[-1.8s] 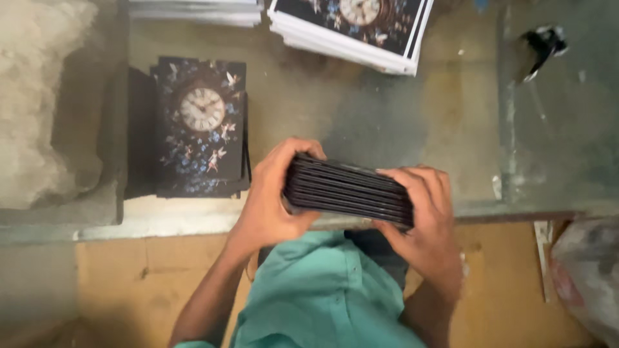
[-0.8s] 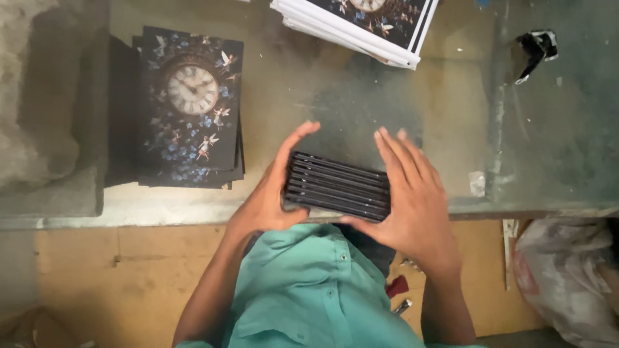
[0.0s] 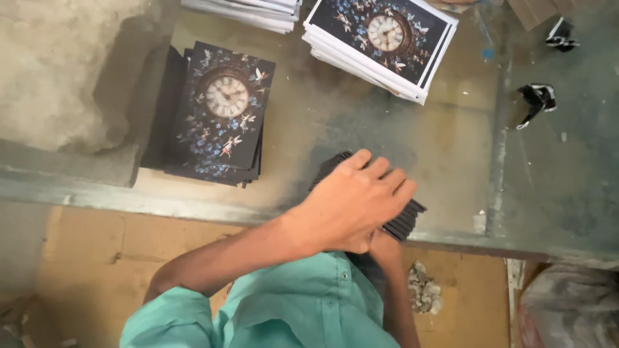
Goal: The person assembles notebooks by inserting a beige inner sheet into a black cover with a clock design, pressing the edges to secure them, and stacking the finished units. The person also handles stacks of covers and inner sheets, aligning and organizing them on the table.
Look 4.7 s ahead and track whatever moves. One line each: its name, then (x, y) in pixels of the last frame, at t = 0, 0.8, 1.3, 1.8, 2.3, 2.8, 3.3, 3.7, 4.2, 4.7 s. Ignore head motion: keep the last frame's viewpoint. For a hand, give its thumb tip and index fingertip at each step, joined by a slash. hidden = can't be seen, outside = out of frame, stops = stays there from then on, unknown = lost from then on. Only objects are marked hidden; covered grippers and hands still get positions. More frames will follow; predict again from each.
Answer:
stack of black clock covers: (372, 198) (354, 187) (315, 130) (188, 86) (184, 161) (319, 195) (364, 171) (360, 167) (352, 168) (359, 161)
left hand: (364, 224)/(390, 193) (314, 198)/(317, 156) (279, 182)/(261, 147) (177, 161)/(192, 155) (162, 188)/(187, 170) (272, 237)/(254, 160) (325, 200)/(318, 98) (354, 230)/(363, 86) (246, 145)/(192, 91) (212, 159)/(174, 152)
right hand: (361, 221)/(369, 200) (352, 206)/(380, 179) (357, 125)/(369, 69) (209, 71)/(197, 21) (207, 161)/(208, 57) (347, 239)/(397, 140) (364, 219)/(422, 149) (363, 216)/(409, 156) (362, 215)/(399, 162) (361, 209)/(399, 164)

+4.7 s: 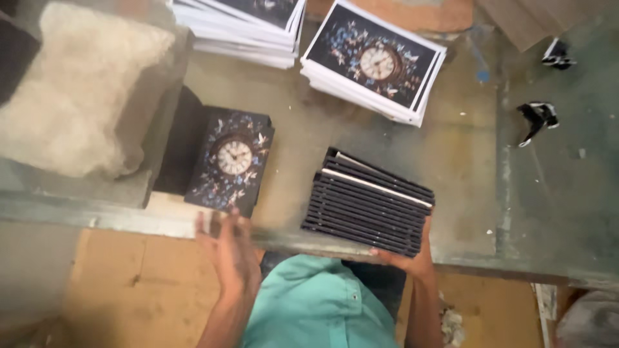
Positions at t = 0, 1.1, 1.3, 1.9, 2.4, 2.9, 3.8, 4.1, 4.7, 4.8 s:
stack of black clock covers: (368, 206) (363, 200) (356, 198) (355, 205) (362, 228) (366, 243) (361, 222) (360, 233) (356, 224) (357, 220)
small pile of black clock covers: (230, 160) (211, 137) (201, 139) (209, 137) (279, 164) (355, 189) hidden hidden hidden hidden
left hand: (233, 211)/(199, 206) (219, 165)/(222, 162) (211, 165)/(218, 162) (217, 151)/(222, 149) (259, 187)/(253, 162) (300, 249)/(309, 166) (302, 308)/(306, 176) (302, 313)/(306, 185) (294, 302)/(291, 197) (286, 296)/(293, 185)
right hand: (374, 252)/(407, 207) (369, 250)/(403, 210) (361, 245)/(399, 202) (361, 251)/(408, 205) (381, 262)/(398, 194) (384, 274)/(416, 192) (397, 272)/(435, 168) (390, 257)/(429, 170) (415, 161)/(391, 154) (424, 163)/(405, 155)

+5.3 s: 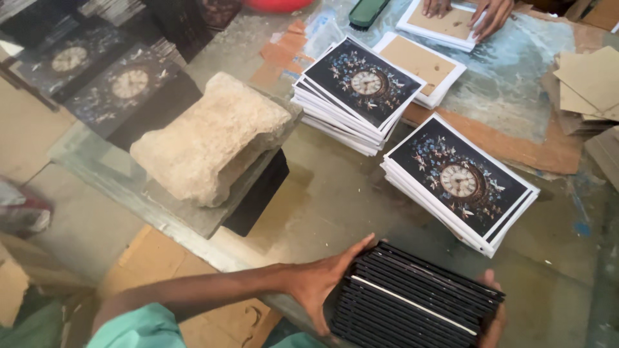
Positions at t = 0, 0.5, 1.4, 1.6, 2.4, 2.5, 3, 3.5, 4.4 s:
stack of black clock covers: (414, 302) (414, 291) (407, 297) (399, 293) (406, 298) (406, 291) (375, 305) (380, 291) (406, 306)
left hand: (327, 341)/(365, 234) (348, 325)/(366, 224) (349, 310)/(382, 225) (354, 309)/(384, 224) outside/(460, 288) outside/(472, 277) outside/(490, 257) outside/(536, 305) outside/(456, 303)
right hand: (494, 287)/(477, 271) (491, 282)/(474, 267) (455, 342)/(498, 271) outside/(458, 261) (383, 318)/(400, 290) (375, 315)/(398, 282) (369, 336)/(405, 299) (374, 332)/(413, 297) (375, 342)/(416, 297)

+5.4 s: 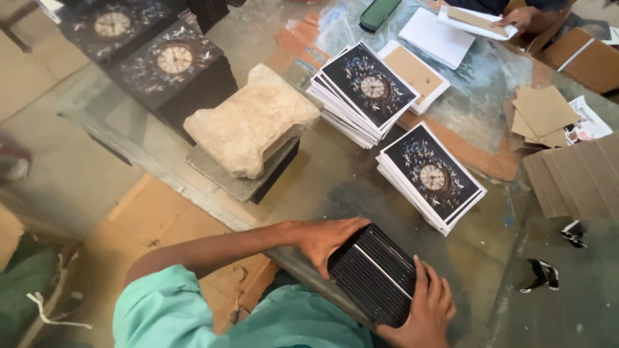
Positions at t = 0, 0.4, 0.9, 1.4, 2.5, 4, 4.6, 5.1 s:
stack of black clock covers: (373, 275) (379, 275) (373, 276) (377, 267) (387, 274) (386, 270) (387, 274) (359, 263)
left hand: (326, 283)/(370, 226) (330, 281)/(372, 225) (329, 286)/(372, 224) (332, 284)/(370, 220) (344, 282)/(372, 223) (331, 293)/(375, 211) (339, 281)/(374, 221) (322, 293)/(311, 231)
right hand: (377, 324)/(418, 258) (367, 322)/(427, 266) (363, 317)/(425, 250) (387, 326)/(419, 252) (384, 319)/(435, 266) (387, 307)/(431, 264) (389, 310)/(433, 270) (391, 287)/(398, 228)

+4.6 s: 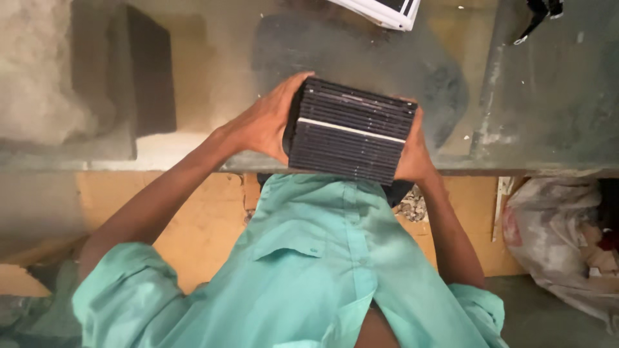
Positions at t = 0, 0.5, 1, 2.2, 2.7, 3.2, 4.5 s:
stack of black clock covers: (350, 130) (290, 146) (160, 74) (160, 70) (163, 65) (167, 72) (180, 68)
left hand: (299, 165)/(309, 75) (287, 186)/(245, 123) (191, 123)/(198, 116) (139, 140)/(155, 116) (179, 133)/(165, 127) (163, 150)/(152, 137) (414, 11)/(411, 7)
right hand: (366, 165)/(403, 100) (354, 150)/(343, 69) (247, 55)/(267, 43) (219, 73)/(233, 48) (255, 58)/(243, 51) (249, 117)/(240, 100) (455, 152)/(467, 141)

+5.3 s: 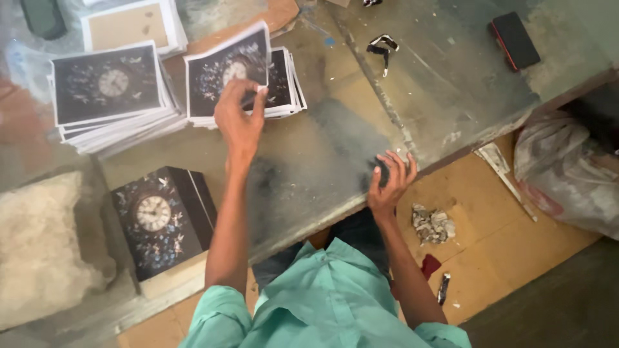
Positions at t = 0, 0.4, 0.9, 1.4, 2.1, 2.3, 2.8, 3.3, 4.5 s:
white-edged clock sheet with beige board: (230, 72) (329, 162) (312, 222) (308, 176) (305, 175) (303, 174) (305, 180) (307, 175) (324, 192)
left hand: (261, 88)/(254, 87) (267, 117)/(274, 117) (285, 183)/(297, 167) (292, 167)/(298, 152) (254, 162)/(252, 158) (260, 160)/(248, 139) (285, 184)/(293, 164) (295, 184)/(296, 168) (294, 194)/(296, 168)
right hand: (376, 169)/(379, 159) (352, 183)/(361, 155) (345, 214)/(345, 199) (328, 160)/(324, 144) (322, 160)/(318, 142) (323, 159)/(318, 141) (314, 179)/(306, 160) (310, 184)/(324, 140) (350, 197)/(347, 189)

